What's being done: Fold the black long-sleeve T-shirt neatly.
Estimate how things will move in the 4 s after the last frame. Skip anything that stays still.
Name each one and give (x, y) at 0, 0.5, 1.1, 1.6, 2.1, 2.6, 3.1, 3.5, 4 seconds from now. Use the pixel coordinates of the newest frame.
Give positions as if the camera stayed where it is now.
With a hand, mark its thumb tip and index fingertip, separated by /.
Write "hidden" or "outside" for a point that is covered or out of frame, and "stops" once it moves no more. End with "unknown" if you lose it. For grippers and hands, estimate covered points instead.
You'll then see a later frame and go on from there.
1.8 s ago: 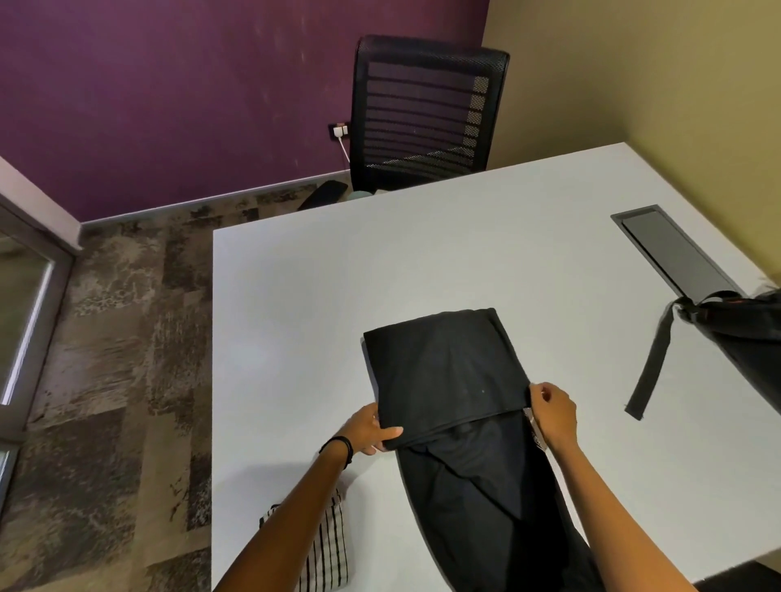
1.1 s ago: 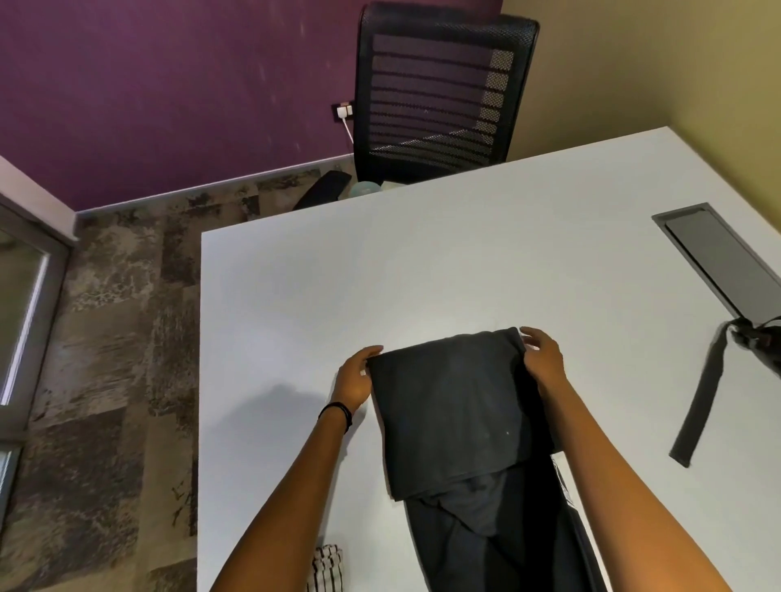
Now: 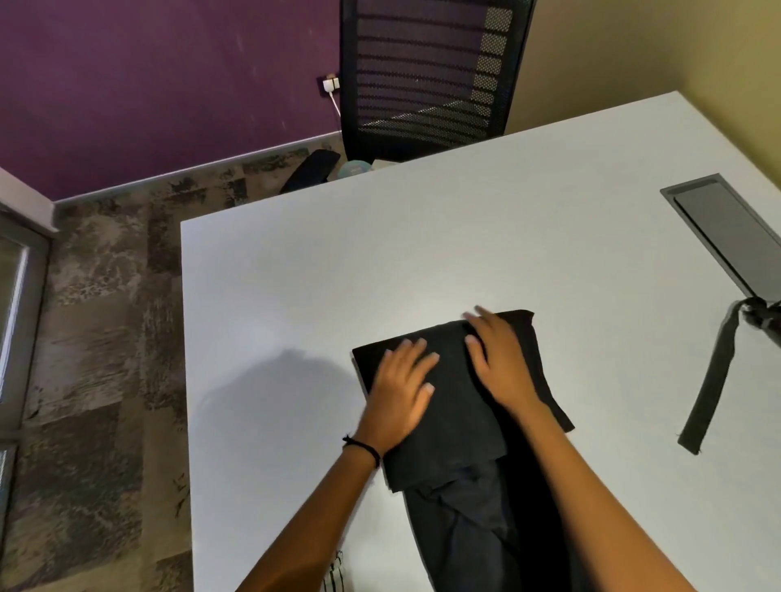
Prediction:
black long-sleeve T-shirt: (473, 464) (478, 459) (478, 459) (478, 459) (474, 447) (477, 447) (485, 444) (478, 429) (466, 400)
left hand: (428, 380)/(432, 352) (472, 435)/(451, 375) (447, 475)/(446, 424) outside/(490, 558) outside outside (440, 569)/(439, 577) (384, 490)/(395, 484) (374, 366)/(375, 385)
right hand: (470, 334)/(465, 315) (449, 367)/(450, 333) (488, 438)/(483, 389) (578, 551)/(563, 514) outside outside (629, 588)/(639, 580) (613, 476)/(596, 478) (562, 363)/(556, 380)

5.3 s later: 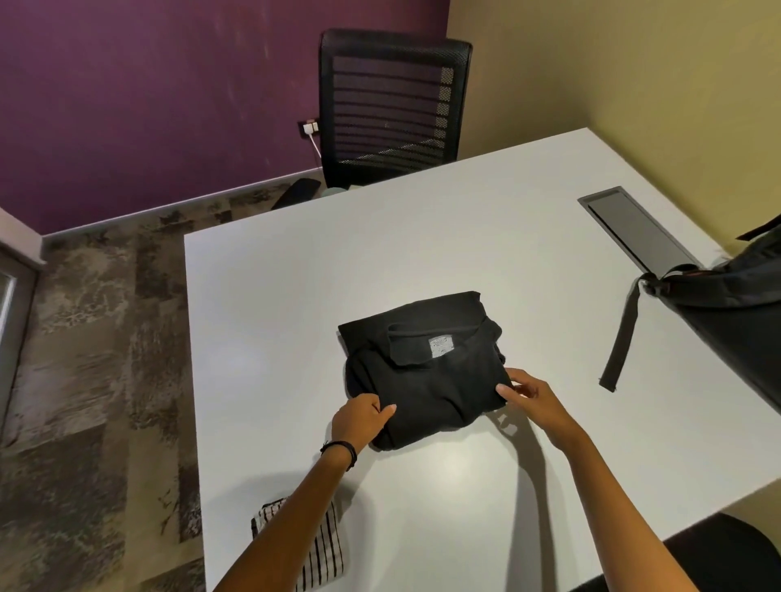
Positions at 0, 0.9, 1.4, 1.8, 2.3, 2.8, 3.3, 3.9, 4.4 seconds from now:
left hand: (394, 403)/(375, 420) (386, 360)/(365, 330) (371, 346)/(364, 362) (434, 393)/(427, 356) (417, 387)/(411, 354) (381, 377)/(361, 380) (365, 352)/(365, 360) (415, 398)/(401, 377) (389, 393)/(363, 357)
right hand: (495, 386)/(489, 376) (503, 355)/(507, 355) (480, 337)/(489, 325) (464, 357)/(469, 334) (469, 364)/(473, 340) (489, 352)/(491, 359) (508, 342)/(506, 333) (470, 359)/(479, 335) (491, 353)/(504, 338)

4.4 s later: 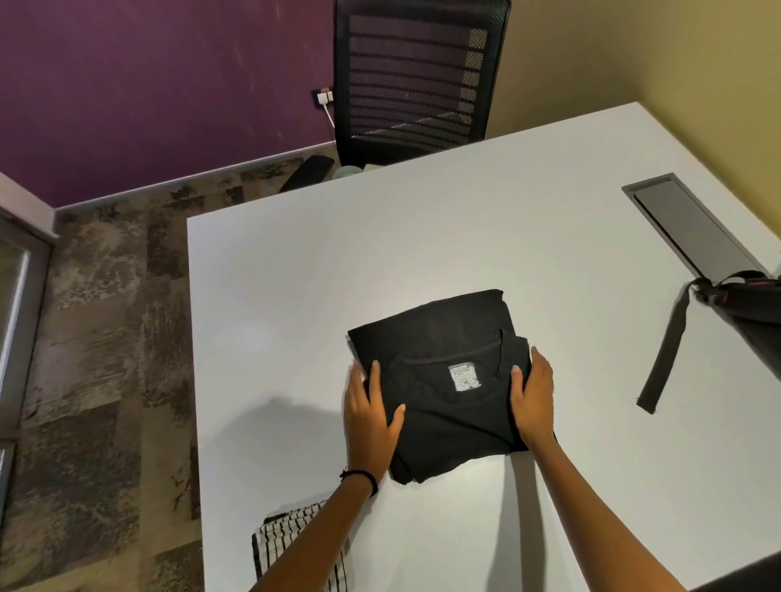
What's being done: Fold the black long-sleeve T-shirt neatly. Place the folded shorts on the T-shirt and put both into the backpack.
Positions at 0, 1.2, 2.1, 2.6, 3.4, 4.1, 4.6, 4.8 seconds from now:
black long-sleeve T-shirt: (445, 386) (427, 415) (309, 415) stops
folded striped shorts: (297, 547) (297, 547) (297, 547) (297, 547) (300, 557) (315, 567) (320, 565) (327, 548)
left hand: (402, 405)/(375, 365) (377, 405)/(353, 383) (240, 421)/(227, 408) (230, 447)/(206, 417) outside/(256, 566) outside/(293, 577) (305, 588)/(289, 547) (309, 562)/(304, 528)
right hand: (516, 366)/(532, 349) (467, 396)/(483, 385) (339, 386)/(357, 370) (383, 402)/(387, 386) outside/(290, 562) outside/(315, 591) outside/(327, 569) outside/(322, 552)

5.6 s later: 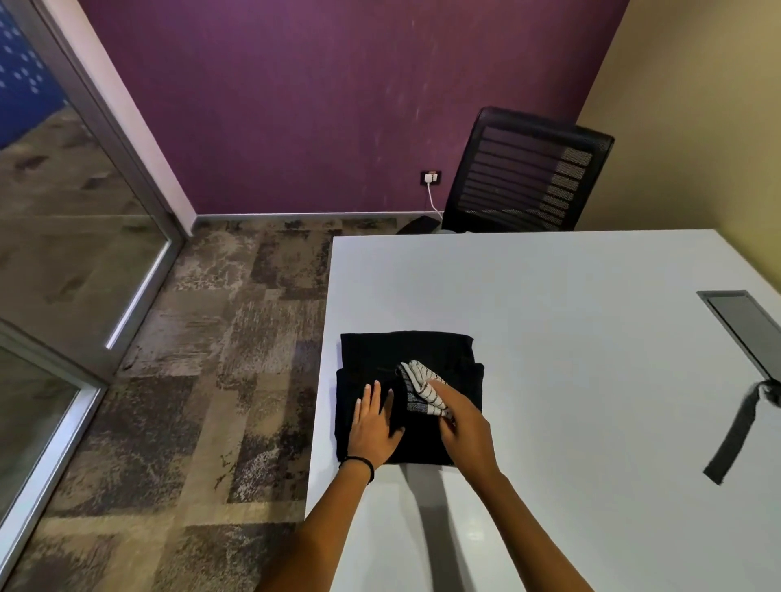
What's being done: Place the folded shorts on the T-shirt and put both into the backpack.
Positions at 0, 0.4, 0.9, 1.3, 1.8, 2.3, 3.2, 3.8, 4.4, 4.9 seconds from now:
folded striped shorts: (423, 389) (414, 377) (419, 406) stops
left hand: (402, 420)/(387, 382) (387, 405)/(382, 382) (399, 407)/(399, 379) (403, 416)/(403, 390) (405, 431)/(407, 396) (401, 445)/(402, 411) (422, 424)/(415, 401) (555, 429)/(559, 421) outside outside
right hand: (440, 412)/(431, 381) (420, 400)/(407, 363) (411, 440)/(411, 405) (410, 458)/(414, 416) (421, 455)/(417, 414) (447, 483)/(442, 437) (607, 579)/(614, 545) outside outside outside

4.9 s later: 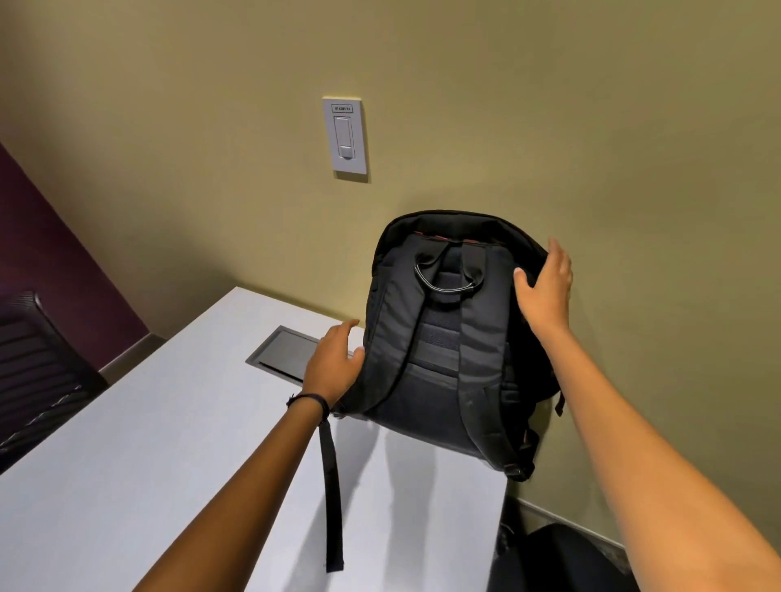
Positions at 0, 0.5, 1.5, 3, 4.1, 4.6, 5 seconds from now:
black backpack: (449, 339) (449, 343) (359, 397) outside outside outside outside
left hand: (361, 344)/(357, 317) (390, 276)/(388, 229) (189, 287)/(213, 278) outside outside outside outside
right hand: (521, 269)/(554, 240) (526, 276)/(524, 269) (401, 294)/(380, 268) (81, 417)/(35, 412) outside outside outside

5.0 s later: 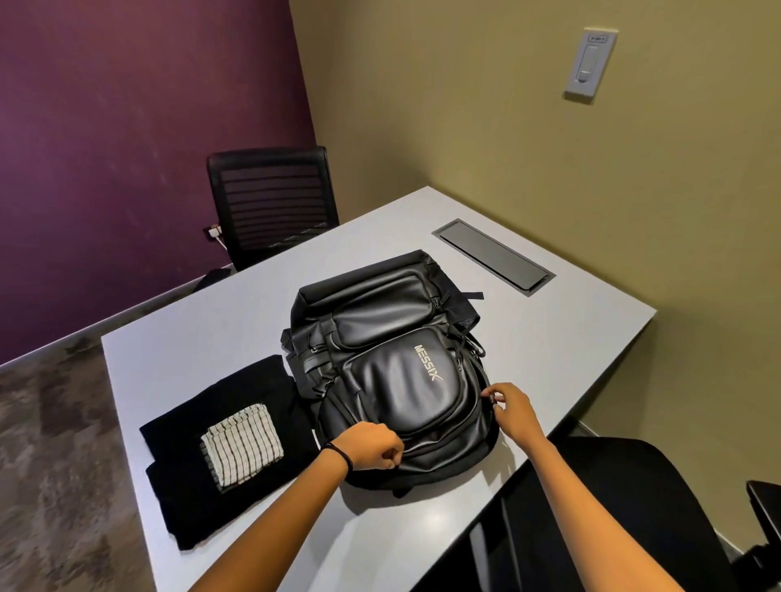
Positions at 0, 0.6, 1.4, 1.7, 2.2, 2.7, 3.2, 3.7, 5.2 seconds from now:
left hand: (389, 455)/(391, 458) (442, 394)/(448, 394) (452, 372)/(463, 363) (441, 385)/(457, 363) (436, 395)/(448, 367) (451, 399)/(459, 374) (472, 437)/(456, 442) (460, 436)/(453, 439) (383, 453)/(371, 460)
right hand: (500, 406)/(483, 397) (492, 373)/(478, 360) (469, 352)/(459, 343) (475, 353)/(472, 354) (506, 406)/(502, 395) (499, 421)/(498, 428) (469, 459)/(464, 457) (471, 412)/(480, 427) (415, 451)/(413, 441)

